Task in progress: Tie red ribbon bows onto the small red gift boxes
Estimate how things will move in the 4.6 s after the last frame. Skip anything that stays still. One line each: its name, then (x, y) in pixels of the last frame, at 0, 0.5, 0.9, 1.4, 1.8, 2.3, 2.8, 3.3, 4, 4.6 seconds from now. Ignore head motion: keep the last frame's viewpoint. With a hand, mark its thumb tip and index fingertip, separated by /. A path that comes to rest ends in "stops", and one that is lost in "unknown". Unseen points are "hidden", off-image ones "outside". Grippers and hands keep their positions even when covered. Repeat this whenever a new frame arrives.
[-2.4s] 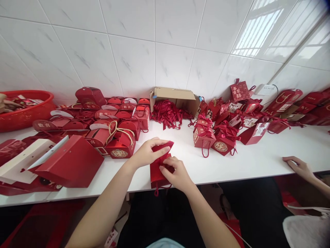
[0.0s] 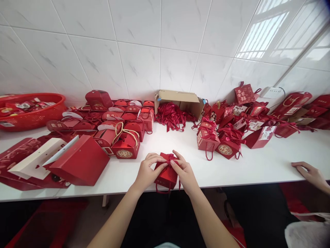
red satin ribbon: (170, 161) (170, 169) (169, 171) (167, 176) (169, 172) (167, 172) (170, 171) stops
left hand: (166, 164)/(167, 163) (165, 167)/(168, 167) (162, 167)/(165, 167) (162, 165)/(165, 166) (159, 163)/(162, 164) (159, 167)/(160, 171) (169, 164)/(158, 167) (169, 168)/(160, 171) (170, 169)/(157, 173) (171, 166)/(163, 174)
right hand: (171, 161)/(166, 165) (180, 170)/(176, 158) (174, 168)/(163, 162) (178, 171)/(165, 177) (179, 172)/(167, 177) (177, 171)/(167, 179) (176, 166)/(176, 166) (179, 166)/(183, 171) (183, 164)/(190, 165) (183, 163)/(188, 164)

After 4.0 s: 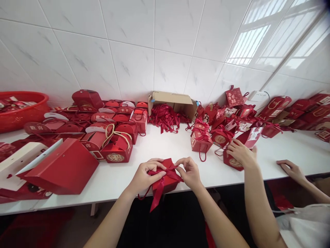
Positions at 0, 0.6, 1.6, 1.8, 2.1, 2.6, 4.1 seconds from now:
small red gift box with cord handles: (165, 178) (164, 178) (166, 180) (165, 180) (165, 183) (165, 184) (174, 167)
red satin ribbon: (165, 174) (164, 173) (164, 174) (164, 173) (164, 178) (164, 177) (178, 163)
left hand: (164, 172)/(150, 177) (165, 169)/(157, 177) (167, 173)/(165, 176) (166, 173)/(165, 176) (166, 177)/(165, 179) (166, 177)/(164, 182) (155, 160)/(153, 154)
right hand: (177, 167)/(184, 167) (177, 165)/(182, 166) (169, 168)/(168, 167) (171, 173)/(173, 174) (173, 174)/(176, 173) (169, 173)/(176, 174) (176, 180)/(182, 157)

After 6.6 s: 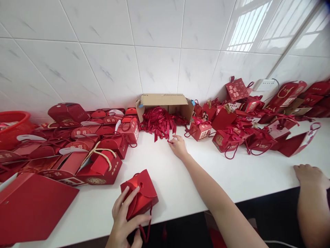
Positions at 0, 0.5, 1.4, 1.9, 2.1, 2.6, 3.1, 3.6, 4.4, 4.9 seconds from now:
small red gift box with rounded flaps: (140, 194) (140, 196) (140, 196) (140, 196) (140, 196) (142, 195) (145, 201) (135, 212) (137, 209) (138, 211)
red satin ribbon: (169, 136) outside (187, 230) (171, 224) (166, 238) (163, 246) (165, 243) (150, 230) (147, 213) (142, 209)
right hand: (170, 143)/(169, 143) outside (215, 198)/(211, 202) (193, 179)/(193, 183) (187, 176)/(188, 187) (153, 186)/(161, 195) (151, 191)/(161, 199) (141, 194)/(137, 188) (137, 192)/(133, 195) (131, 197)/(127, 199)

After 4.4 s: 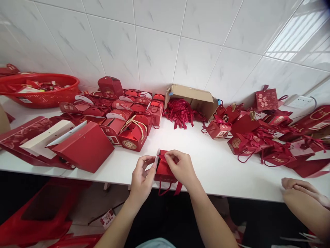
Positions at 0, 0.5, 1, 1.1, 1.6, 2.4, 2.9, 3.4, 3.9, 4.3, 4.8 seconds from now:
red satin ribbon: (173, 172) (170, 168) (178, 173) (178, 174) (169, 157) (164, 157) (162, 159) (168, 161) (174, 162) stops
left hand: (155, 163)/(153, 159) (158, 155)/(159, 155) (147, 157)/(146, 161) (151, 159)/(151, 160) (155, 161)/(150, 157) (157, 155)/(157, 158) (146, 161)/(145, 166) (146, 158)/(146, 157) (161, 157)/(156, 167) (157, 158)/(143, 165) (154, 176)/(157, 173)
right hand: (167, 155)/(163, 157) (163, 158)/(158, 159) (175, 154)/(171, 153) (174, 154)/(170, 154) (170, 153)/(169, 154) (163, 156)/(162, 156) (177, 156)/(178, 151) (182, 173)/(182, 166) (193, 161)/(196, 172) (195, 159)/(197, 166) (194, 172)/(188, 172)

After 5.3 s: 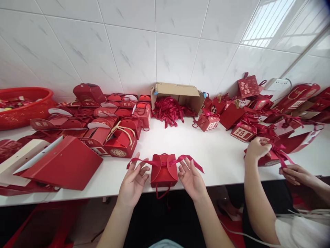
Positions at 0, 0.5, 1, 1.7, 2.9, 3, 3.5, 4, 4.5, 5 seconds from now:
red satin ribbon: (165, 163) (161, 164) (163, 164) (163, 165) (172, 136) (171, 142) (165, 154) (163, 148) (165, 147) (164, 169)
left hand: (142, 166)/(140, 155) (130, 168)/(131, 168) (122, 168)/(121, 166) (132, 143)/(129, 145) (172, 140)/(168, 146) (174, 143)/(169, 147) (169, 144)/(168, 153) (162, 139)/(165, 147) (143, 158)/(142, 142) (134, 172)/(133, 171)
right hand: (191, 160)/(186, 158) (198, 158)/(196, 157) (205, 159)/(203, 157) (196, 137)/(192, 135) (174, 140)/(170, 134) (172, 145)/(168, 136) (177, 149)/(165, 152) (177, 143)/(164, 145) (193, 151)/(186, 144) (192, 165)/(192, 154)

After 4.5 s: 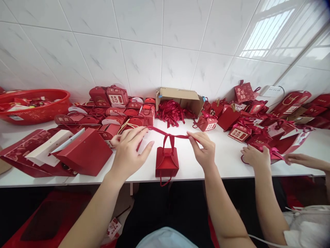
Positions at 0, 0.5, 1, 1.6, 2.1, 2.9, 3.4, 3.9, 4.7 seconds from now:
red satin ribbon: (169, 135) (167, 158) (166, 156) (166, 156) (167, 155) (171, 149) (166, 151) (165, 154) (167, 150)
left hand: (151, 143)/(150, 132) (141, 160)/(140, 160) (160, 154)/(158, 151) (160, 154)/(150, 160) (162, 154)/(158, 148) (170, 147)/(170, 148) (161, 148)/(160, 146) (157, 149)/(151, 159) (161, 149)/(161, 150)
right hand: (190, 140)/(185, 134) (191, 156)/(191, 147) (174, 156)/(177, 155) (178, 155)/(183, 161) (183, 156)/(184, 161) (181, 151)/(177, 152) (170, 151)/(167, 153) (166, 152)/(164, 152) (167, 150)/(167, 153)

